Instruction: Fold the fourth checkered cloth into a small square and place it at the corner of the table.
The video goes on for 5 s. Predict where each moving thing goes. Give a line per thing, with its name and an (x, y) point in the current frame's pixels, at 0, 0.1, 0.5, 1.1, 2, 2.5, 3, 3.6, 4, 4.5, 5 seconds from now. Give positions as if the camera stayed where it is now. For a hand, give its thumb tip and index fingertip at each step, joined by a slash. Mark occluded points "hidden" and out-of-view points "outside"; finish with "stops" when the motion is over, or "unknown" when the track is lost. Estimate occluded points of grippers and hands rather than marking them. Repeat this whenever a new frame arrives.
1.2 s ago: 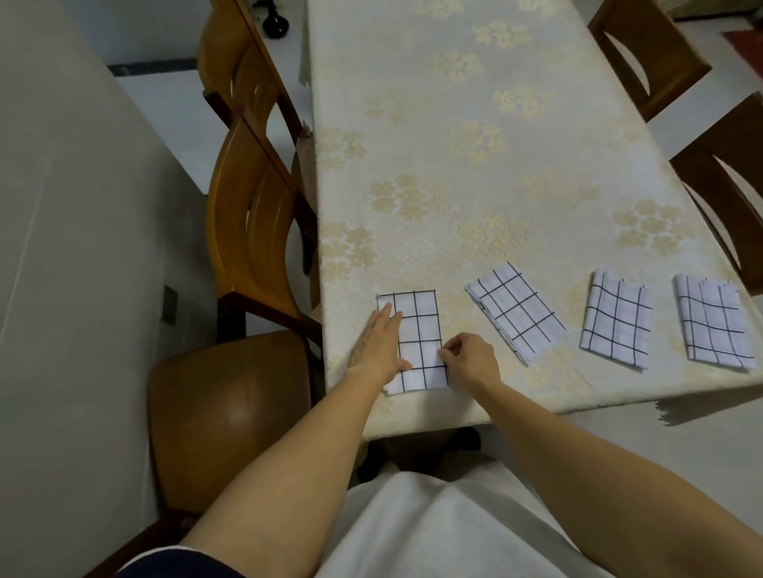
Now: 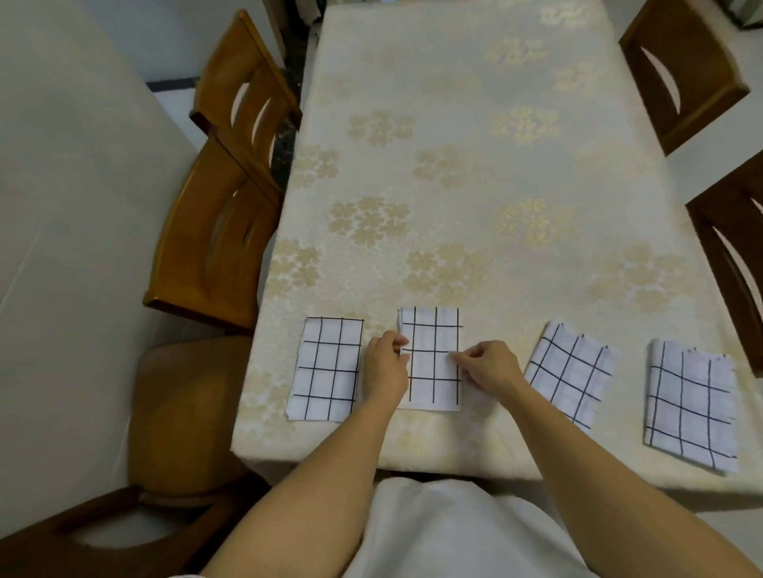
folded white checkered cloth: (430, 358) (428, 359) (416, 371) stops
folded white checkered cloth: (571, 372) (571, 372) (571, 372) (559, 380) (510, 382) stops
folded white checkered cloth: (691, 404) (691, 404) (691, 404) (691, 404) (691, 404) (693, 398) (679, 400) (614, 398) (629, 402) (626, 400) (614, 384)
left hand: (404, 355)/(406, 344) (401, 357)/(402, 347) (386, 370)/(387, 362) (491, 360)/(483, 345) (482, 384)/(471, 382) (569, 389)/(571, 373) (639, 423)/(653, 425) (583, 430)/(597, 426) (536, 410)/(526, 356) (500, 447)/(500, 369) (518, 427)/(521, 376)
right hand: (454, 354)/(462, 368) (451, 353)/(460, 367) (440, 370)/(450, 381) (579, 350)/(588, 339) (534, 381)/(532, 362) (685, 397)/(704, 384) (714, 428)/(725, 413) (655, 414)/(657, 403) (547, 385)/(557, 356) (556, 399)/(584, 365) (578, 412)/(605, 382)

